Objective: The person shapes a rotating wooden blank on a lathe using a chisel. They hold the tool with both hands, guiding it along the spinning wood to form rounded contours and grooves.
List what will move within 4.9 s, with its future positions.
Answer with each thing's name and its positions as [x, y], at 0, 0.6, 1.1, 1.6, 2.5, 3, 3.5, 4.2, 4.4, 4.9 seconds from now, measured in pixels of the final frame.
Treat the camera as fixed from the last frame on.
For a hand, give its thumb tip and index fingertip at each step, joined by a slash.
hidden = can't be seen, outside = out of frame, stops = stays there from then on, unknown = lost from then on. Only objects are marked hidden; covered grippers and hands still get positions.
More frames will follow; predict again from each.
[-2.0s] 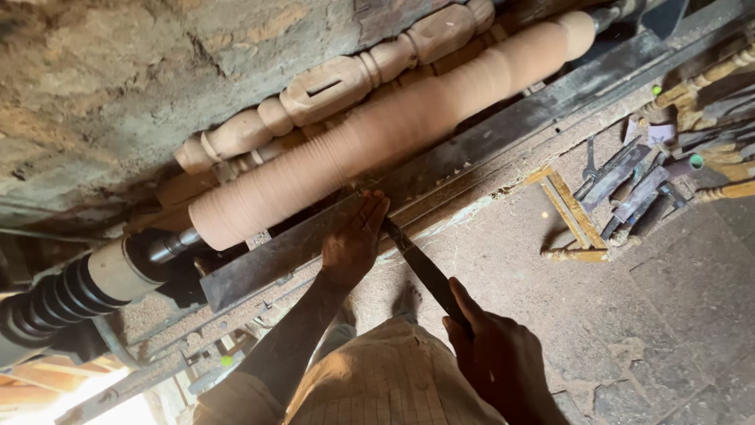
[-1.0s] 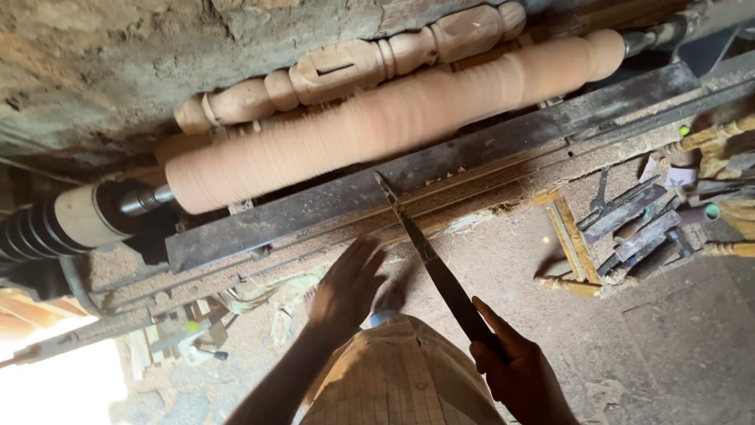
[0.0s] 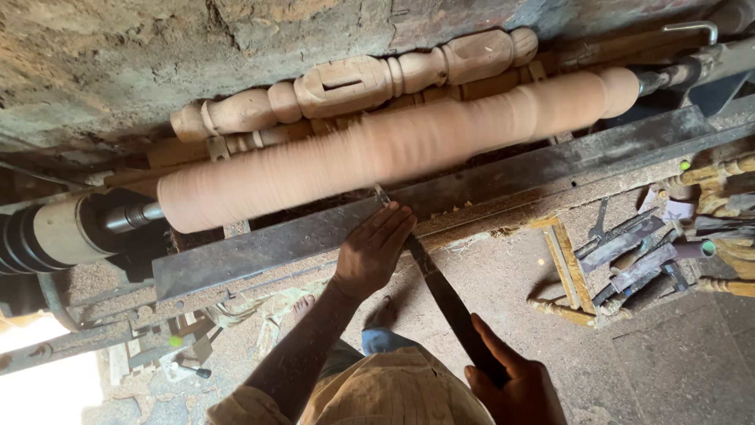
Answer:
long narrow chisel with dark handle: [438, 283] [449, 267] [441, 280] [441, 276] [429, 280] [406, 300] [399, 291] [393, 281] [384, 285] [361, 312]
left hand: [408, 233]/[412, 219] [407, 226]/[406, 213] [402, 226]/[406, 216] [399, 226]/[405, 214] [382, 230]/[388, 215] [374, 239]/[388, 225] [361, 236]/[369, 226] [351, 236]/[352, 225] [336, 241]/[338, 229] [324, 251]/[336, 233]
right hand: [467, 369]/[477, 315] [487, 337]/[489, 287] [474, 359]/[480, 305] [473, 351]/[484, 306] [465, 351]/[470, 296] [424, 385]/[440, 323] [428, 374]/[435, 307] [437, 364]/[432, 295] [434, 364]/[423, 294] [378, 396]/[400, 334]

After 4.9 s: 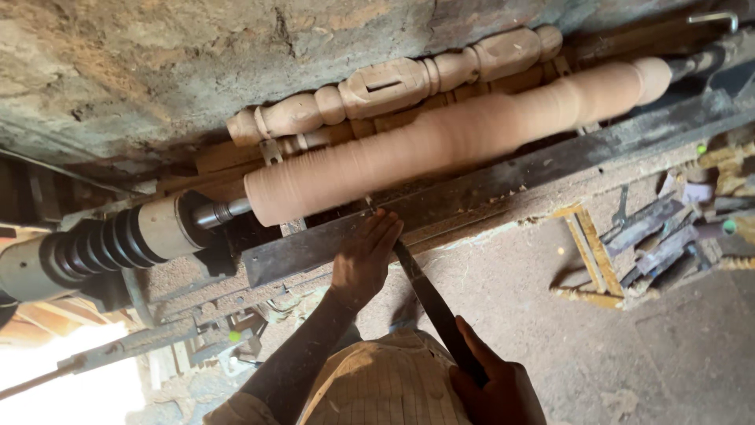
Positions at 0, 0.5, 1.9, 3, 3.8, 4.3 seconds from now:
long narrow chisel with dark handle: [427, 294] [410, 302] [425, 294] [397, 285] [410, 301] [390, 309]
left hand: [387, 240]/[399, 222] [383, 245]/[400, 224] [383, 243]/[403, 224] [337, 252]/[338, 232] [378, 241]/[394, 225] [351, 251]/[364, 238]
right hand: [450, 370]/[462, 313] [418, 386]/[442, 335] [439, 366]/[459, 318] [433, 338]/[433, 291] [419, 379]/[443, 329] [410, 387]/[431, 333]

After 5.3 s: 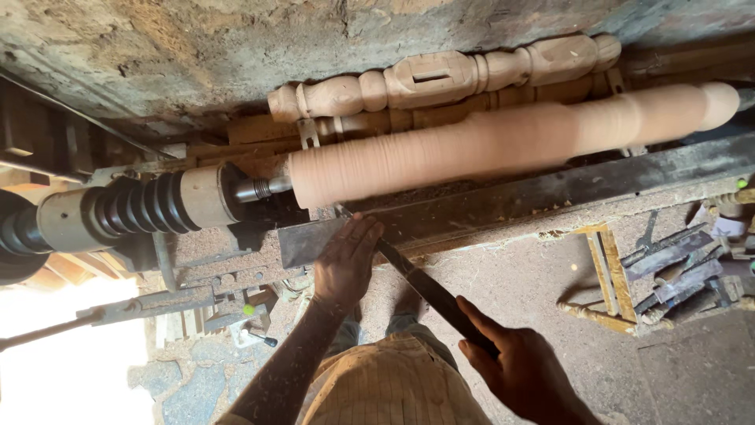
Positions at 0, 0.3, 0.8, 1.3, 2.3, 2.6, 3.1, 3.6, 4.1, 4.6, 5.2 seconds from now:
long narrow chisel with dark handle: [423, 284] [405, 282] [414, 301] [405, 307] [419, 278] [412, 273] [408, 291] [410, 275] [411, 274] [477, 279] [496, 281]
left hand: [370, 241]/[376, 225] [359, 245]/[358, 227] [376, 240]/[391, 224] [377, 248]/[392, 237] [376, 246]/[377, 228] [361, 242]/[362, 226] [364, 247]/[368, 231] [361, 241]/[361, 225] [363, 240]/[361, 223] [434, 225]/[440, 214] [472, 219]/[484, 207]
right hand: [458, 345]/[462, 292] [444, 338]/[442, 285] [435, 373]/[450, 321] [417, 384]/[438, 330] [455, 340]/[457, 286] [450, 326]/[444, 273] [447, 355]/[448, 303] [454, 335]/[454, 286] [454, 328]/[449, 278] [505, 340]/[515, 293] [511, 349]/[534, 306]

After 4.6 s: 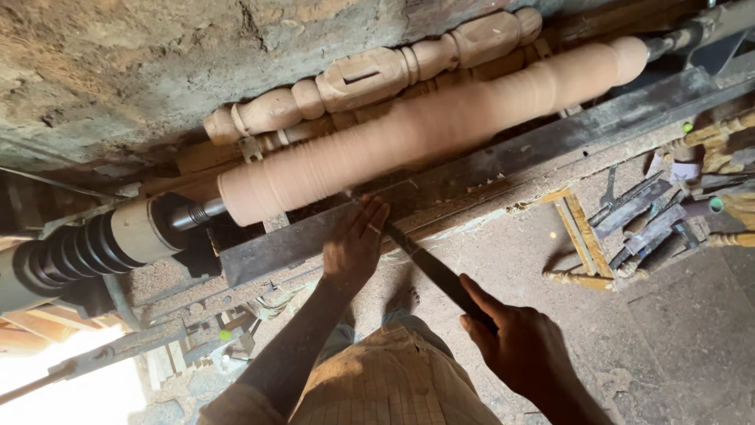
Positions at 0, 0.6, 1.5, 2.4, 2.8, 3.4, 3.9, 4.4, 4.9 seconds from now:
long narrow chisel with dark handle: [428, 264] [447, 262] [398, 276] [397, 287] [387, 285] [410, 279] [444, 265] [442, 265] [462, 235]
left hand: [382, 220]/[386, 208] [418, 206]/[426, 193] [356, 235]/[354, 220] [355, 235]/[367, 223] [334, 242]/[344, 223] [357, 234]/[372, 209] [404, 211]/[420, 191] [415, 212]/[429, 195] [420, 198]/[420, 182]
right hand: [459, 318]/[465, 271] [466, 326]/[485, 281] [433, 338]/[437, 289] [422, 363]/[435, 308] [414, 351]/[421, 296] [433, 341]/[444, 289] [468, 328]/[479, 280] [460, 328]/[477, 279] [505, 282]/[498, 235]

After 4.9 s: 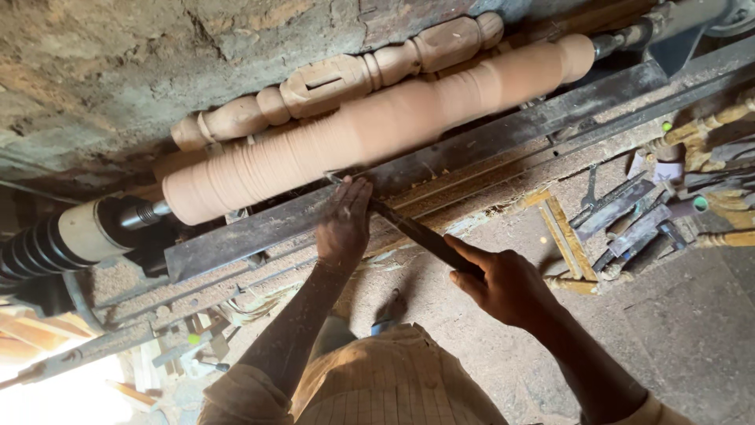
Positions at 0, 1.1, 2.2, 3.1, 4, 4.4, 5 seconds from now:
long narrow chisel with dark handle: [416, 234] [370, 264] [629, 223] [635, 227] stops
wide flat chisel with blue band: [629, 238] [629, 238] [629, 238] [635, 255] [479, 212] [468, 192] [478, 182]
left hand: [373, 197]/[371, 181] [323, 241]/[323, 213] [419, 309]/[400, 296] [440, 316]/[422, 306] [481, 244]/[477, 221] [447, 198]/[465, 175] [463, 182]/[466, 161]
right hand: [452, 278]/[446, 232] [407, 318]/[407, 269] [614, 229]/[614, 241] [626, 247]/[622, 247] [521, 266]/[514, 227] [511, 237]/[502, 197] [532, 211]/[514, 178]

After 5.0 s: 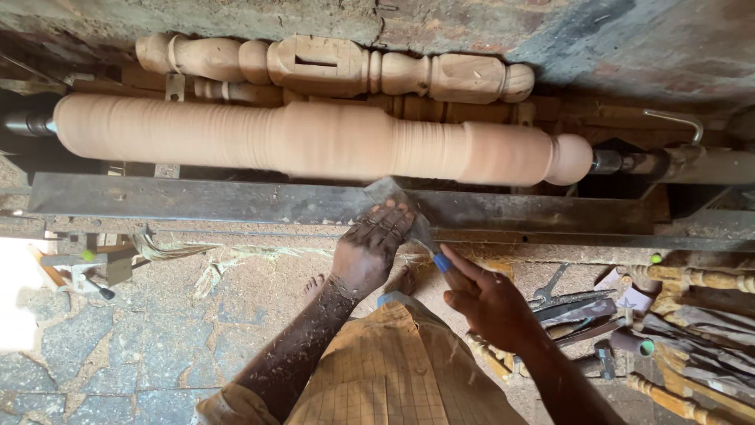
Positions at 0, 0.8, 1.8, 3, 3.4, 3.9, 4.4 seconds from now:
wide flat chisel with blue band: [422, 236] [433, 222] [426, 235] [456, 251] [445, 264] [467, 294] hidden
left hand: [394, 236]/[407, 216] [404, 218]/[414, 205] [396, 225]/[402, 213] [452, 260]/[459, 235] [432, 252]/[446, 236] [490, 313]/[504, 301] outside
right hand: [446, 298]/[452, 253] [477, 271]/[467, 226] [455, 287]/[451, 239] [476, 325]/[488, 275] [431, 324]/[458, 279] [421, 365]/[463, 342] outside

